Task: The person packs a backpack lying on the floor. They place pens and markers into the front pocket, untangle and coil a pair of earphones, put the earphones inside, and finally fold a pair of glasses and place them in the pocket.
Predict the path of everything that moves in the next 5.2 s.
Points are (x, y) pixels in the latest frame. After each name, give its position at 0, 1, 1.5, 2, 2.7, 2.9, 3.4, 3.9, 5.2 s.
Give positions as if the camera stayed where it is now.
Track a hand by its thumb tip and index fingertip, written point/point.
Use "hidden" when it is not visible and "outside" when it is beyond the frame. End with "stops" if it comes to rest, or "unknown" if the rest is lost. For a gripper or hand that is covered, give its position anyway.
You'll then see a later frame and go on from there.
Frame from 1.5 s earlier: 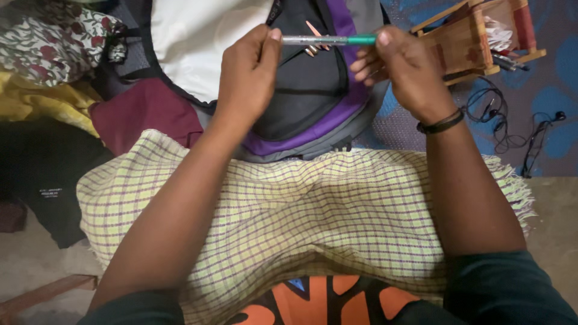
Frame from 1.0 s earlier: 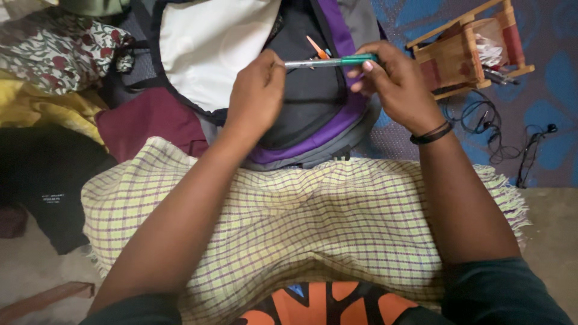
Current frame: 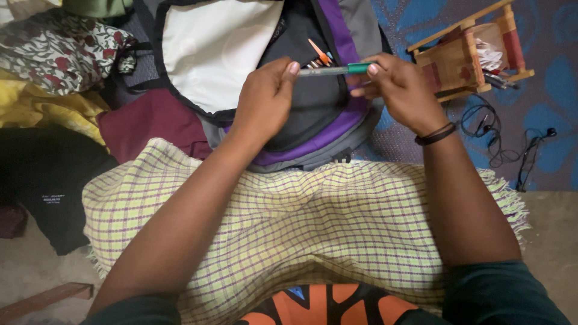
green-capped pen: (331, 70) (330, 82) (340, 83) (325, 83) (317, 73) (318, 68) (314, 74) (309, 81) (308, 72)
left hand: (295, 64)/(285, 81) (296, 81)/(295, 80) (295, 84)/(289, 67) (295, 85)/(289, 71) (295, 89)/(289, 78) stops
right hand: (371, 64)/(356, 70) (355, 87)/(355, 74) (361, 96)/(367, 87) (333, 96)/(342, 88) (329, 85)/(332, 74) (332, 84)/(331, 69) (328, 88)/(324, 72) (327, 97)/(329, 94) (324, 101)/(319, 79)

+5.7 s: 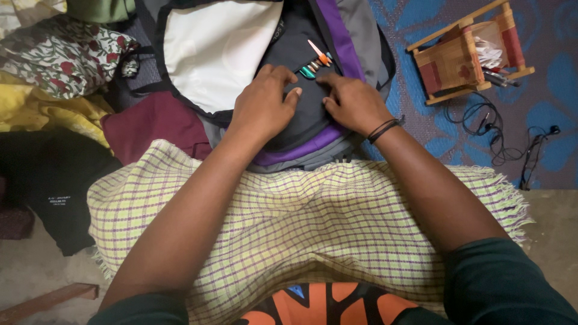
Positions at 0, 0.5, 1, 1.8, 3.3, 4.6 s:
black-and-white patterned pencil: (501, 79) (501, 79) (501, 79) (492, 76) (345, 67) (332, 77)
left hand: (297, 92)/(290, 80) (297, 93)/(290, 81) (298, 94)/(292, 83) (296, 97)/(291, 87) (306, 85)/(305, 79) (309, 82)/(302, 76)
right hand: (326, 102)/(320, 79) (327, 99)/(320, 70) (543, 44)/(562, 27) (504, 79)/(510, 80) (388, 52)/(387, 46) (356, 81)/(352, 80)

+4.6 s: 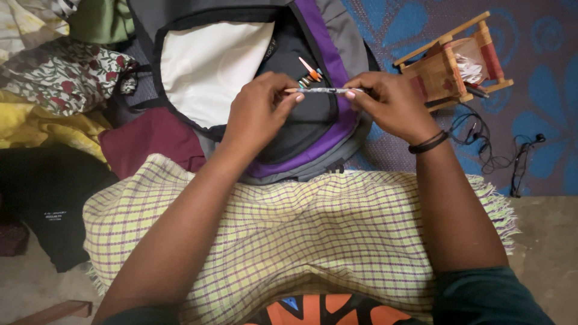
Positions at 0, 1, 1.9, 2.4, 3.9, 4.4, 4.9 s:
black-and-white patterned pencil: (323, 90) (322, 76) (344, 55) (349, 68) (319, 96) (311, 106) (310, 108)
left hand: (302, 95)/(295, 89) (278, 75)/(275, 77) (219, 55)/(199, 36) (231, 79)/(202, 32) (149, 35)/(147, 38) (152, 35)/(152, 40) (161, 37)/(159, 42)
right hand: (347, 93)/(343, 92) (367, 75)/(360, 83) (390, 63)/(386, 64) (389, 65)/(389, 67) (347, 106)/(349, 102) (335, 128)/(339, 123) (332, 129)/(333, 123)

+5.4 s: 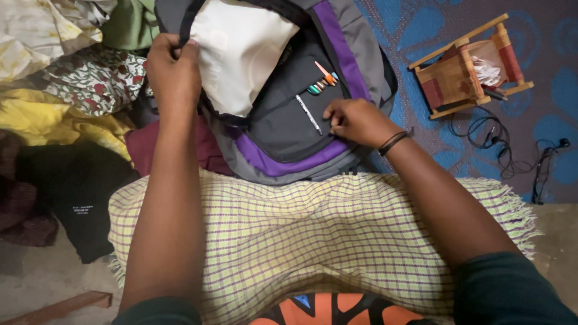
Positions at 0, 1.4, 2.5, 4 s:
black-and-white patterned pencil: (309, 115) (313, 99) stops
left hand: (191, 42)/(187, 47) (197, 44)/(193, 47) (202, 63)/(205, 55) (299, 91)/(305, 81)
right hand: (333, 127)/(327, 117) (327, 126)/(322, 106) (545, 78)/(567, 62) (495, 102)/(508, 85)

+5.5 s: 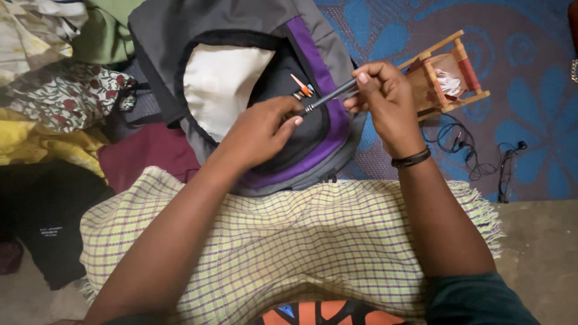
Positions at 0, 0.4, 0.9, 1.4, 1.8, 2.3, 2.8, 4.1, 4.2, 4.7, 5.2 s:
dark grey pen with silver tip: (330, 96) (325, 99) (323, 99) (322, 98) (320, 94) (340, 90) (354, 92) (323, 96) (314, 96) (299, 122) (299, 120)
left hand: (300, 120)/(299, 109) (294, 122)/(291, 115) (292, 119)/(288, 113) (291, 118)/(288, 113) (290, 116)/(285, 111) (291, 113)/(287, 104) (254, 104)/(241, 83) (264, 114)/(249, 94) stops
right hand: (363, 74)/(356, 75) (354, 79)/(349, 78) (351, 81)/(346, 80) (349, 81)/(345, 79) (348, 84)/(353, 64) (349, 77)/(353, 50) (373, 65)/(381, 51) (340, 84)/(349, 74) (330, 92)/(341, 85) (305, 135)/(309, 129) (308, 144)/(303, 129)

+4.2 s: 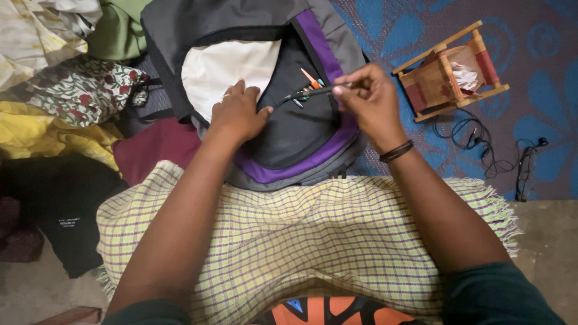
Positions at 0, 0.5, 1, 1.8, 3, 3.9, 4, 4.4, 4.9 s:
dark grey pen with silver tip: (321, 91) (306, 118) (306, 116) (305, 114) (294, 89) (288, 103) (288, 103) (283, 90) (286, 93)
left hand: (270, 110)/(256, 91) (270, 110)/(256, 88) (271, 110)/(255, 90) (271, 112)/(256, 91) (279, 117)/(265, 94) (286, 93)/(291, 101) (288, 92)/(293, 99) (292, 89)/(292, 94) (291, 91)/(289, 93)
right hand: (338, 87)/(348, 80) (311, 131)/(316, 125) (315, 140)/(310, 125) (313, 133)/(325, 116) (325, 110)/(321, 112) (306, 141)/(295, 121) (306, 141)/(295, 121) (304, 120)/(301, 95) (304, 115)/(299, 94)

